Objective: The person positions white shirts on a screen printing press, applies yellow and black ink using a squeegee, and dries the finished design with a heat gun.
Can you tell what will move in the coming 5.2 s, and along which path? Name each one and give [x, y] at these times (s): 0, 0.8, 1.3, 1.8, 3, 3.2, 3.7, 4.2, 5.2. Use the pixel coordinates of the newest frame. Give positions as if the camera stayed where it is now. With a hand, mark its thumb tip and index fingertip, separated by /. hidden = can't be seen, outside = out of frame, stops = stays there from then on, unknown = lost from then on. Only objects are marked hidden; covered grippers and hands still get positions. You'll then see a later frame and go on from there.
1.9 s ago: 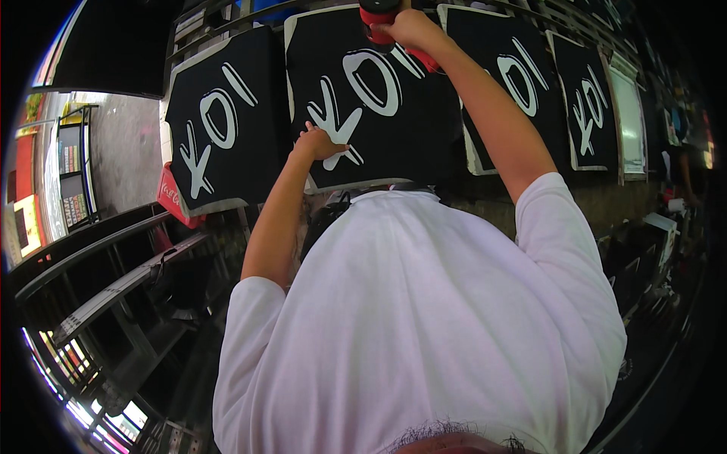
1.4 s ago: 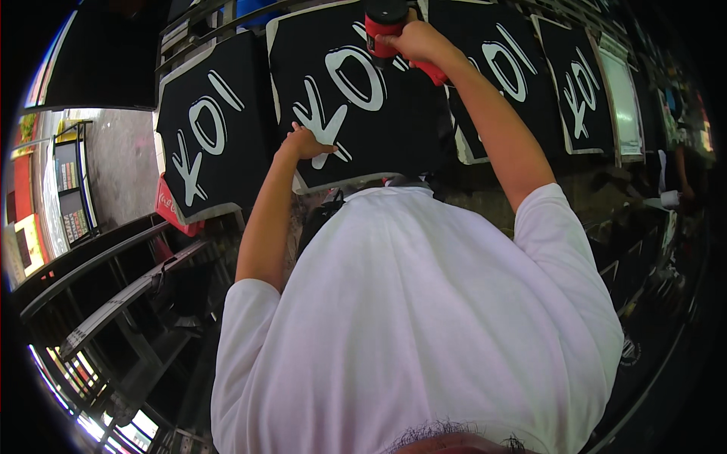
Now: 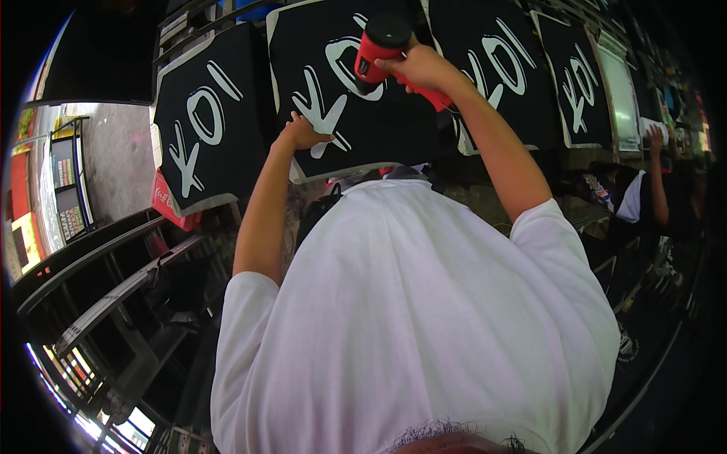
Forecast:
red and black heat gun: [393, 60] [347, 26] [398, 56] [668, 183] [434, 22] [423, 20] [431, 22] [429, 17] [431, 26]
left hand: [334, 139]/[304, 114] [355, 140]/[325, 114] [359, 146]/[322, 125] [359, 141]/[323, 121] [387, 127]/[358, 108] [397, 113]/[368, 93] [405, 112]/[379, 88] unknown
right hand: [373, 63]/[401, 39] [335, 36]/[356, 17] [391, 43]/[397, 29] [664, 187]/[659, 185] [422, 24]/[440, 4] [409, 24]/[426, 8] [415, 22]/[440, 3] [416, 19]/[441, 0] [415, 28]/[440, 5]

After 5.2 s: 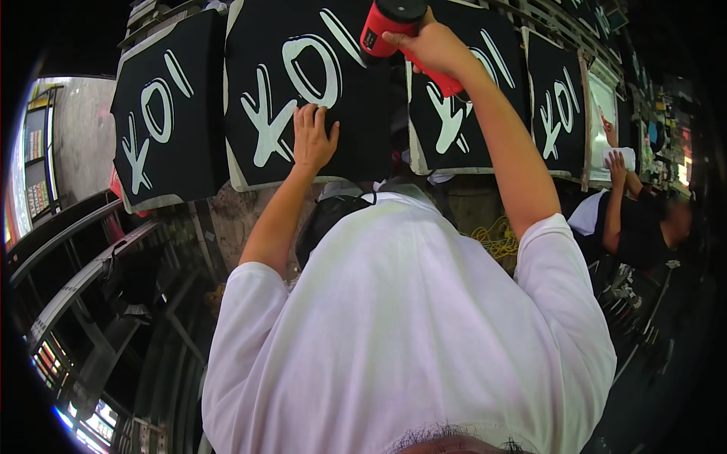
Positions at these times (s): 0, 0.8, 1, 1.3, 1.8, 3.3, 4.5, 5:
red and black heat gun: [402, 34] [381, 9] outside outside outside [411, 39] hidden [671, 253]
left hand: [337, 118]/[325, 102] [344, 129]/[333, 138] [341, 124]/[333, 123] [331, 94]/[308, 68] [330, 91]/[297, 64] [430, 159]/[432, 130] [398, 142]/[384, 126] [400, 148]/[397, 137]
right hand: [381, 36]/[419, 11] [357, 8]/outside outside outside outside [399, 37]/[431, 19] unknown

